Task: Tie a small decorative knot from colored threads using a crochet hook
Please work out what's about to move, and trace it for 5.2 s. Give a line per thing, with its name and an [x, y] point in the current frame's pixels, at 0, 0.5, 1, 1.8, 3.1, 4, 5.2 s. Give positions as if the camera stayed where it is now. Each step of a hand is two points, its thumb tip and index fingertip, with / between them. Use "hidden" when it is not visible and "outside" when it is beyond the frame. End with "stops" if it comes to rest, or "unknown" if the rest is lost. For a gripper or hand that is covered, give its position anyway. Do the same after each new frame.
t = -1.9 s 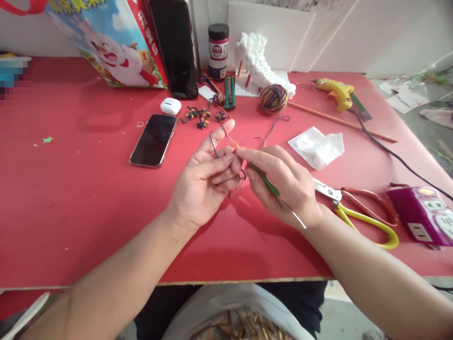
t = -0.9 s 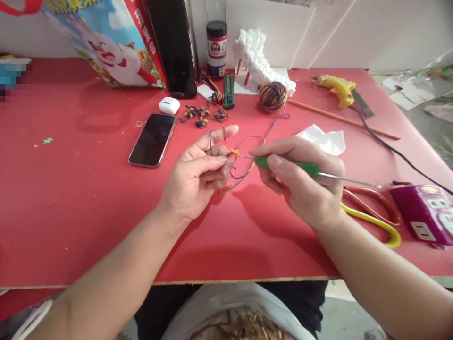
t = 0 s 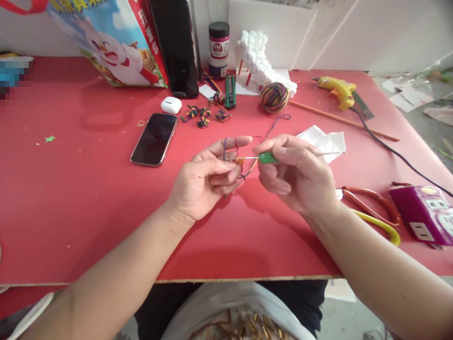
green-handled crochet hook: [276, 157] [279, 164] [278, 171] [260, 185] [257, 189] [293, 167] [290, 160]
multicolored thread with small knot: [239, 161] [230, 157] [232, 155] [236, 156] [237, 156] [224, 160] [238, 171]
left hand: [239, 166]/[252, 144] [239, 159]/[238, 112] [241, 155]/[241, 114] [240, 151]/[231, 106] [239, 152]/[234, 110] [228, 155]/[237, 105] [240, 180]/[263, 126]
right hand: [268, 150]/[258, 152] [264, 155]/[250, 154] [262, 161]/[249, 159] [243, 184]/[228, 159] [243, 180]/[232, 155] [279, 159]/[258, 158] [279, 147]/[256, 156]

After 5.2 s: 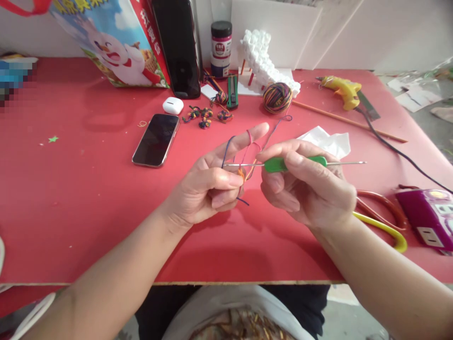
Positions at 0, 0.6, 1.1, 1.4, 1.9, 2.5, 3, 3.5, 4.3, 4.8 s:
green-handled crochet hook: [294, 163] [298, 172] [285, 177] [289, 173] [290, 169] [280, 172] [278, 170] [293, 159] [302, 153] [290, 164]
multicolored thread with small knot: [241, 174] [245, 170] [247, 171] [248, 172] [243, 176] [238, 183] [238, 181] [250, 163] [258, 152] [249, 159]
left hand: [243, 183]/[266, 128] [251, 177]/[254, 118] [254, 174]/[261, 121] [258, 171]/[264, 132] [229, 125]/[251, 134] [233, 137]/[236, 141] [233, 140]/[228, 166] [244, 140]/[248, 133] [239, 163]/[246, 140] [263, 165]/[251, 143]
right hand: [283, 150]/[259, 159] [267, 161]/[263, 165] [252, 172]/[242, 163] [251, 169]/[245, 164] [252, 168]/[247, 162] [244, 176]/[239, 169] [245, 172]/[241, 167] [259, 152]/[256, 146] [268, 140]/[265, 140] [256, 154]/[253, 149]

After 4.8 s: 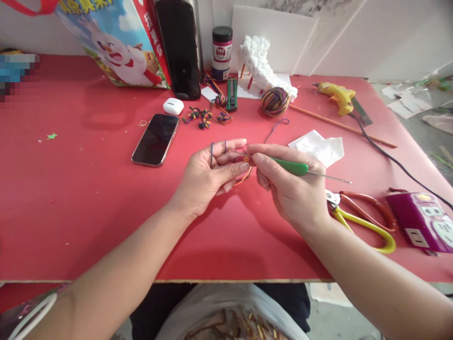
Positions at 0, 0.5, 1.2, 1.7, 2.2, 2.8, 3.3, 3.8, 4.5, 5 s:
green-handled crochet hook: [285, 165] [283, 165] [286, 165] [287, 166] [290, 165] [315, 158] [315, 157] [293, 170] [305, 157] [295, 161]
multicolored thread with small knot: [247, 160] [245, 158] [244, 157] [244, 159] [246, 161] [261, 154] [262, 155] [245, 184] [261, 167] [252, 161]
left hand: [260, 165]/[249, 144] [254, 163]/[249, 143] [251, 153]/[246, 128] [253, 155]/[246, 135] [233, 130]/[242, 136] [169, 106]/[188, 134] [246, 154]/[255, 179] [212, 144]/[228, 139] [239, 131]/[255, 159] [259, 161]/[255, 142]
right hand: [253, 155]/[251, 150] [252, 154]/[248, 150] [256, 154]/[252, 150] [256, 155]/[251, 150] [258, 154]/[251, 149] [278, 141]/[270, 142] [277, 141]/[272, 143] [253, 171]/[251, 173] [271, 155]/[266, 155] [262, 155]/[259, 150]

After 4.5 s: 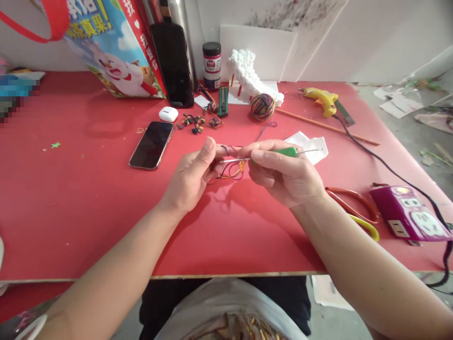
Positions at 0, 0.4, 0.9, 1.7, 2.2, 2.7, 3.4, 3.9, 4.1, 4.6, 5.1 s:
green-handled crochet hook: [277, 155] [270, 159] [269, 159] [266, 161] [266, 162] [266, 163] [267, 162] [264, 164] [263, 163] [261, 160] [269, 159]
multicolored thread with small knot: [241, 166] [234, 161] [233, 159] [230, 159] [230, 159] [229, 166] [230, 166] [233, 164] [233, 164] [232, 167] [231, 170]
left hand: [217, 135]/[238, 160] [238, 160]/[237, 145] [240, 162]/[233, 139] [239, 164]/[234, 145] [238, 160]/[236, 143] unknown
right hand: [248, 154]/[244, 155] [242, 155]/[239, 151] [242, 153]/[239, 149] [238, 155]/[235, 151] [238, 154]/[235, 151] [236, 158]/[233, 154] [237, 158]/[232, 156] [237, 158]/[232, 152] [236, 158]/[233, 153] [239, 155]/[236, 155] [244, 156]/[245, 160]

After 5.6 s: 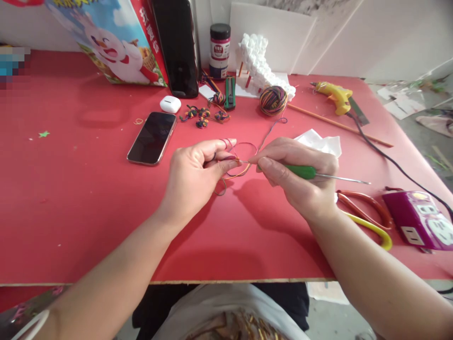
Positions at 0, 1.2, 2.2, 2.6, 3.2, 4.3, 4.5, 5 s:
green-handled crochet hook: [290, 170] [259, 193] [287, 163] [283, 163] [274, 154] [271, 157] stops
multicolored thread with small knot: [239, 163] [236, 153] [238, 171] [243, 171] [244, 154] [239, 157] [238, 159] [234, 163]
left hand: [254, 161]/[239, 147] [249, 155]/[233, 139] [249, 173]/[241, 157] [257, 174]/[251, 156] [248, 154]/[244, 142] [248, 153]/[238, 140] [245, 142]/[242, 144] [234, 146]/[235, 145]
right hand: [258, 158]/[253, 172] [241, 175]/[226, 160] [253, 165]/[255, 170] [265, 159]/[260, 164] [263, 140]/[252, 146] [255, 146]/[247, 148] [254, 147]/[246, 151] [253, 148]/[244, 153]

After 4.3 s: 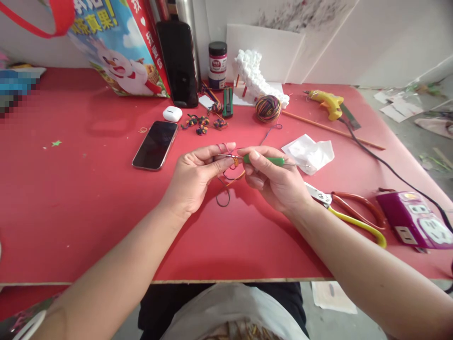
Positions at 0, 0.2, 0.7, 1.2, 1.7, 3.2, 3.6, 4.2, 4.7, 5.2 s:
green-handled crochet hook: [264, 161] [265, 160] [264, 162] [264, 163] [263, 166] [266, 163] [257, 174] [266, 167] [268, 167] [273, 166]
multicolored thread with small knot: [235, 161] [234, 163] [231, 167] [232, 166] [232, 167] [232, 156] [233, 159] [228, 156] [224, 156] [220, 157]
left hand: [242, 157]/[234, 146] [240, 147]/[237, 150] [231, 151]/[232, 150] [228, 164]/[231, 155] [241, 163]/[236, 156] [240, 155]/[234, 140] [243, 159]/[236, 148] [234, 156]/[233, 145] [233, 157]/[231, 145] [228, 159]/[229, 148]
right hand: [249, 151]/[242, 153] [247, 152]/[242, 156] [247, 153]/[240, 157] [245, 157]/[240, 159] [241, 161]/[237, 162] [249, 152]/[242, 154] [239, 167]/[232, 163] [246, 160]/[239, 156] [248, 161]/[241, 156] [251, 162]/[243, 158]

